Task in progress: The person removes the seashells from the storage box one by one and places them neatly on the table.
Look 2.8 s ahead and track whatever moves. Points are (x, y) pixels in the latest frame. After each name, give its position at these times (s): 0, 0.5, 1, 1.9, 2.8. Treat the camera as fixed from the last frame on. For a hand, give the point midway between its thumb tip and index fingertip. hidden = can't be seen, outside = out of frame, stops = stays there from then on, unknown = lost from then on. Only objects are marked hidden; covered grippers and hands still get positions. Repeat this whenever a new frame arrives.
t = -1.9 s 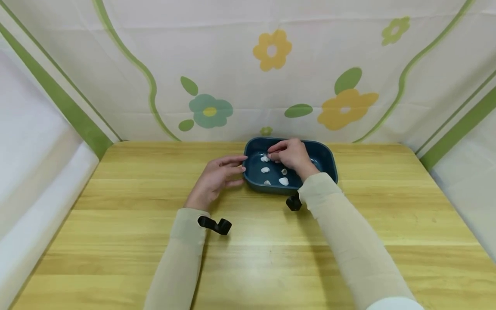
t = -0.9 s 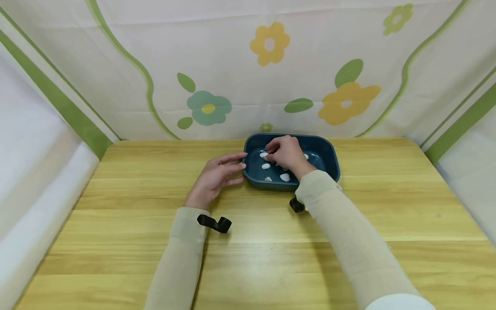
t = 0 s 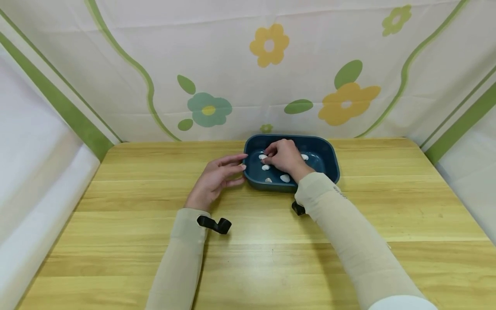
white ribbed fan-shaped seashell: (263, 157) (262, 157) (259, 145) (263, 137) (271, 149)
right hand: (263, 158) (263, 158) (260, 147) (265, 138) (273, 152)

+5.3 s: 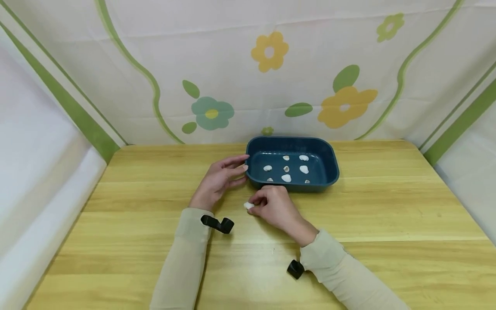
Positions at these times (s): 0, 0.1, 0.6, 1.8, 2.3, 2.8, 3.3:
right hand: (248, 209) (248, 208) (248, 209) (247, 209) (248, 208) (268, 186) (302, 164)

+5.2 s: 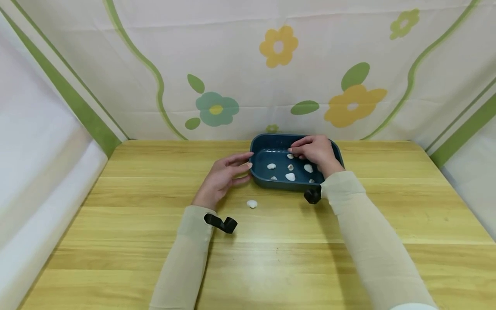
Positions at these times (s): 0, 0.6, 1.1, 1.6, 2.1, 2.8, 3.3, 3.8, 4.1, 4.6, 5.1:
small cream seashell: (290, 156) (290, 156) (289, 157) (290, 157) (289, 156) (289, 156) (287, 157) (286, 156) (284, 156) (280, 148) (278, 146)
right hand: (291, 148) (292, 153) (290, 156) (291, 157) (291, 156) (290, 156) (288, 157) (287, 156) (286, 156) (282, 147) (280, 144)

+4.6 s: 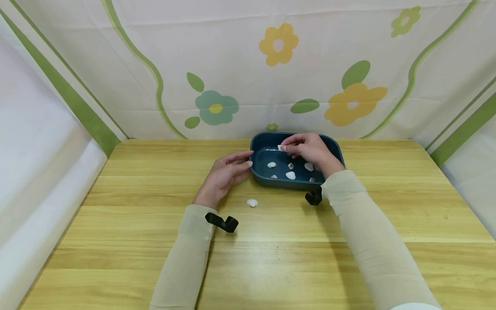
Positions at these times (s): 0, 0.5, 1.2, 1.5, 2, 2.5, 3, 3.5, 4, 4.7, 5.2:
small cream seashell: (281, 147) (278, 144) (280, 146) (285, 154) (289, 176) (289, 199) (287, 202) stops
right hand: (282, 146) (280, 143) (283, 145) (288, 153) (293, 177) (291, 200) (290, 204) stops

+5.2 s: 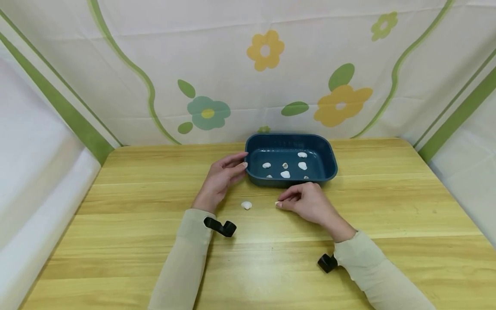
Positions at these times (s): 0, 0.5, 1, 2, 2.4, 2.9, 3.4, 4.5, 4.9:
right hand: (279, 205) (289, 195) (322, 170) (315, 152) (300, 145) (298, 148) (300, 148) (293, 154) (295, 156)

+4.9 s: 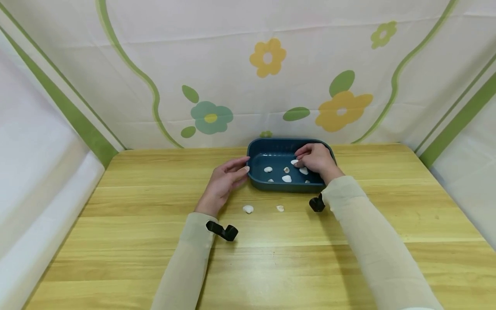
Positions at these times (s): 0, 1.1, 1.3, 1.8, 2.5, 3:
white oval seashell: (295, 162) (291, 163) (291, 163) (291, 153) (292, 147) (295, 140)
right hand: (296, 160) (293, 164) (293, 164) (292, 155) (291, 145) (296, 139)

